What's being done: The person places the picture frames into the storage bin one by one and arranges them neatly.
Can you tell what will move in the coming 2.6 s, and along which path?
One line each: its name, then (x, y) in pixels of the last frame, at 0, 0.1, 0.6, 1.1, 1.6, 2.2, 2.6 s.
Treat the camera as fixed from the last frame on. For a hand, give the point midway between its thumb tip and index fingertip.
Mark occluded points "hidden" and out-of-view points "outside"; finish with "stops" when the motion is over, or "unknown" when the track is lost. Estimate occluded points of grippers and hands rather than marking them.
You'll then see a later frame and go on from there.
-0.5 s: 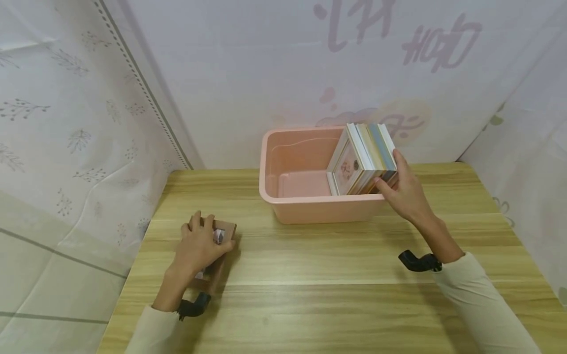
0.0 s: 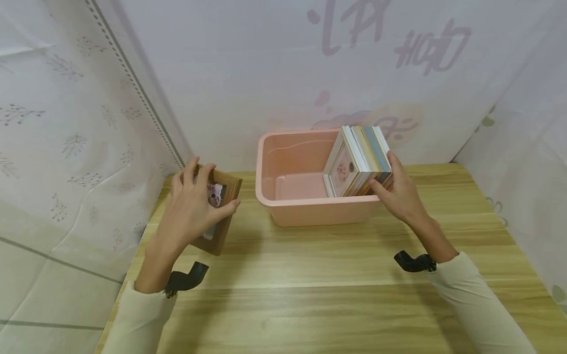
brown wooden picture frame: (212, 209) (219, 199) (267, 163) (303, 148) (326, 150) (334, 157) (335, 156)
left hand: (219, 185) (225, 177) (274, 148) (307, 135) (330, 137) (339, 150) (342, 148)

